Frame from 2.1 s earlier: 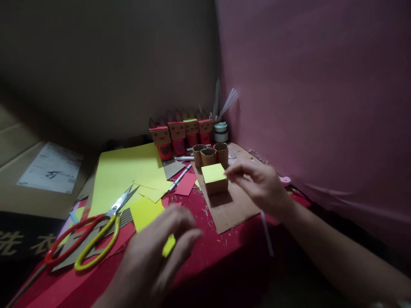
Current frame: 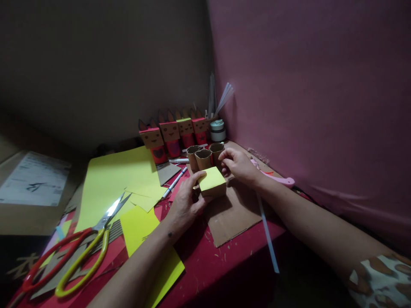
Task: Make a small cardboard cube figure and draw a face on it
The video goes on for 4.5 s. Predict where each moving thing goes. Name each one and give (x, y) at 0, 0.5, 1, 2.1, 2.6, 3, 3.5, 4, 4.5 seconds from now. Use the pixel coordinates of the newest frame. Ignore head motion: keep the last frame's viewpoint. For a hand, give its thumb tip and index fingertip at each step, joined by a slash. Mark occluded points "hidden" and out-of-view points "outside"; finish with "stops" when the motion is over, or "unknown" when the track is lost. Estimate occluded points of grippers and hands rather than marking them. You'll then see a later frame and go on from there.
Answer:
small cardboard box with yellow top: (212, 182) (206, 178) (179, 169) (180, 174) (213, 190) (208, 186) (212, 187) stops
left hand: (210, 196)/(206, 175) (205, 190)/(196, 167) (175, 174)/(178, 168) (172, 173)/(186, 179) (209, 195)/(202, 177) (206, 192)/(198, 173) (211, 204)/(200, 170) (204, 209)/(196, 168) (184, 183)/(183, 173)
right hand: (223, 161)/(220, 160) (216, 162)/(223, 164) (213, 169)/(220, 171) (212, 169)/(221, 174) (217, 158)/(225, 170) (220, 156)/(226, 166) (228, 163)/(225, 161) (219, 158)/(225, 165) (226, 146)/(228, 165)

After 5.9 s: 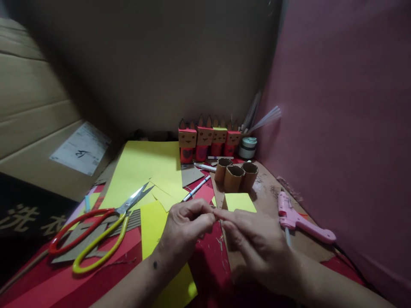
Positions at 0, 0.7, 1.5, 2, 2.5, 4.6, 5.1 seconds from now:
left hand: (212, 219)/(211, 233) (213, 209)/(212, 220) (220, 203)/(222, 208) (219, 219)/(215, 222) (214, 212)/(210, 214) unknown
right hand: (225, 223)/(206, 217) (236, 197)/(218, 196) (227, 216)/(214, 197) (224, 237)/(208, 214) (232, 206)/(210, 206) (263, 170)/(267, 182) (257, 174)/(260, 186)

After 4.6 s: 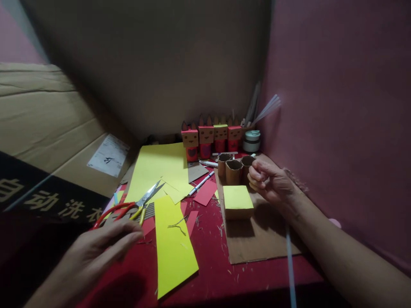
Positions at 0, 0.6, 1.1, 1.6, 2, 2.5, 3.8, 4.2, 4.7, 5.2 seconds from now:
small cardboard box with yellow top: (238, 202) (238, 202) (238, 202) (238, 202) (238, 202) (238, 202) (238, 202) (239, 203) (224, 198) (210, 189)
white pen with pink band: hidden hidden hidden hidden hidden (243, 127) (316, 198) (260, 201) (253, 185) (237, 213)
small white pen cap: hidden hidden hidden hidden hidden hidden (211, 199) (210, 216) stops
right hand: (255, 164)/(263, 174) (251, 167)/(256, 178) (267, 136)/(269, 143) (241, 119)/(245, 115) (238, 116)/(243, 113) (212, 111)/(210, 112) (274, 185)/(274, 193) (250, 216)/(244, 191) (230, 199)/(233, 180) (220, 200)/(210, 186)

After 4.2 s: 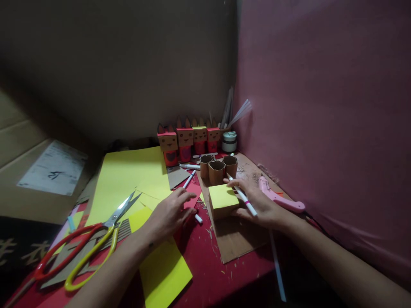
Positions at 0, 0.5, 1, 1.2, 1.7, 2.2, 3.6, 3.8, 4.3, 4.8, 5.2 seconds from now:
small cardboard box with yellow top: (223, 201) (210, 199) (195, 192) (197, 192) (199, 195) (200, 195) (202, 198) stops
white pen with pink band: (242, 196) (236, 182) (227, 210) (225, 213) (230, 215) (231, 215) (233, 215) stops
left hand: (194, 207)/(197, 202) (214, 215)/(200, 174) (199, 199)/(198, 178) (201, 202)/(198, 179) (202, 203)/(198, 180) (202, 204)/(199, 181) (205, 202)/(201, 186) stops
right hand: (234, 212)/(227, 189) (217, 198)/(217, 179) (208, 201)/(197, 187) (205, 210)/(195, 205) (204, 206)/(203, 206) (205, 206)/(203, 205) (211, 201)/(208, 203) (208, 204)/(207, 206) (208, 205)/(206, 207) (209, 201)/(208, 203) (211, 202)/(210, 206)

